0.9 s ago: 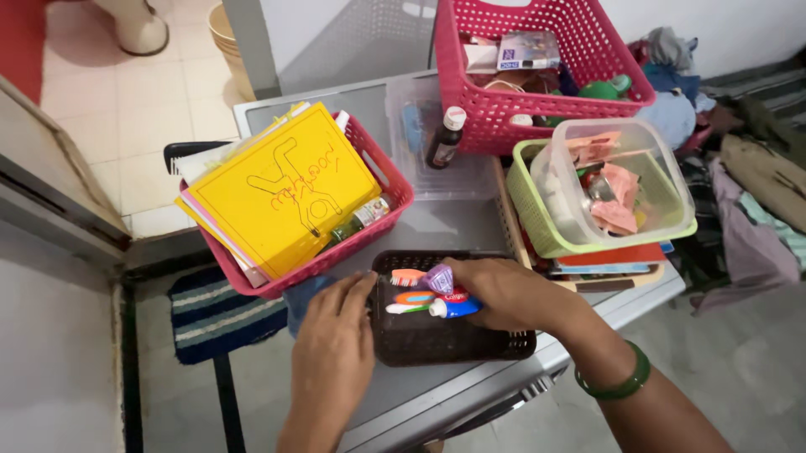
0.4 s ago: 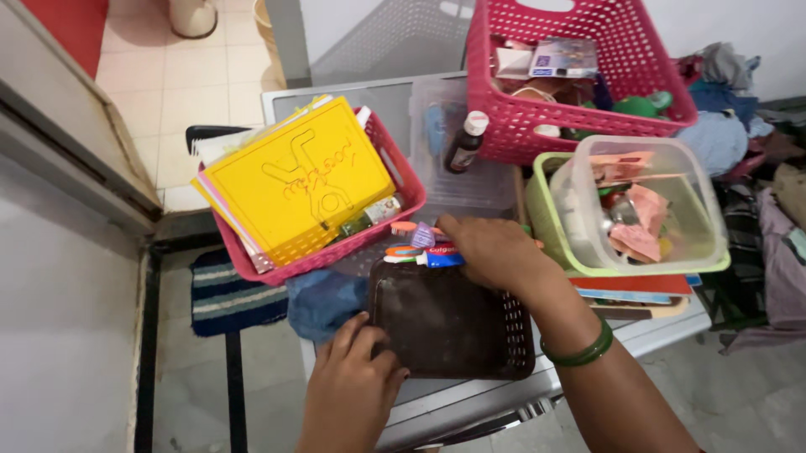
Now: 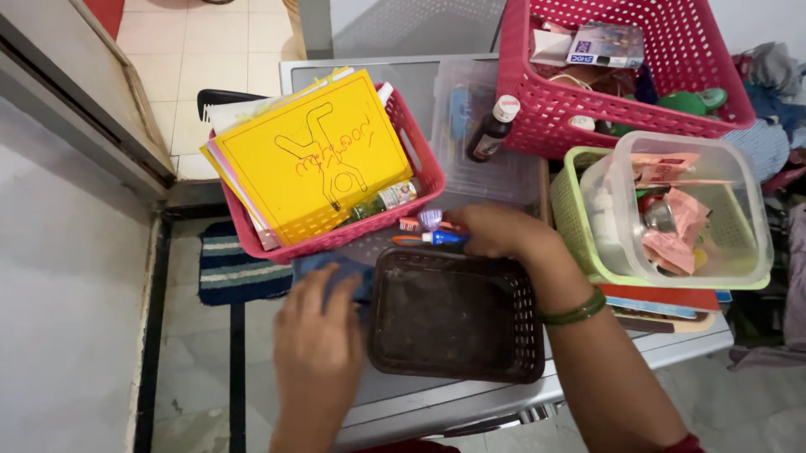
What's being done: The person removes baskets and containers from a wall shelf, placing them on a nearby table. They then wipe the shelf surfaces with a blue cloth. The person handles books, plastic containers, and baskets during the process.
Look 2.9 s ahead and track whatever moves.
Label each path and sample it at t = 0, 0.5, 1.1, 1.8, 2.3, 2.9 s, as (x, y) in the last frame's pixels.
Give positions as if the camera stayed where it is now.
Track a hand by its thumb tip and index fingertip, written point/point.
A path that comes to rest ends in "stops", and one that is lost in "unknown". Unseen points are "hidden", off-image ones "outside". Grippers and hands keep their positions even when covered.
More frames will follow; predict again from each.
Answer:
blue cloth: (338, 278) (338, 287) (459, 316) (461, 310) (481, 316) (423, 340)
left hand: (354, 311)/(350, 281) (338, 291)/(330, 269) (389, 278)/(382, 242) (389, 273)/(386, 247) (386, 281)/(382, 248) (382, 276)/(381, 249)
right hand: (471, 246)/(445, 225) (424, 259)/(416, 210) (491, 330)/(469, 297) (484, 331)/(449, 320) (495, 307)/(484, 295) (462, 343)/(424, 344)

